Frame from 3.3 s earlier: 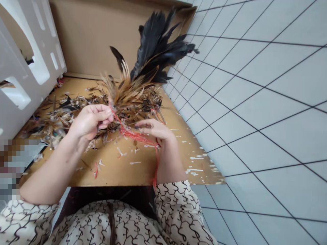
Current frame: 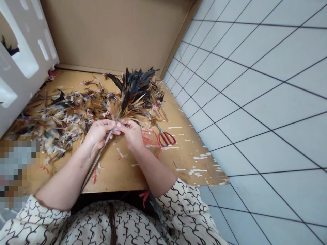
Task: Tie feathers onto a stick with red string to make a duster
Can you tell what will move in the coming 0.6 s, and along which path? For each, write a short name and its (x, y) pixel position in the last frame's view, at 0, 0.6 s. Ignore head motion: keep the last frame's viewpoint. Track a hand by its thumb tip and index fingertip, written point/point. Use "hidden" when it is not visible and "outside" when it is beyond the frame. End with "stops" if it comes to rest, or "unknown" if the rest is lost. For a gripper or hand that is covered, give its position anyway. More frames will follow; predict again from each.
right hand: (116, 123)/(121, 125) (116, 125)/(115, 131)

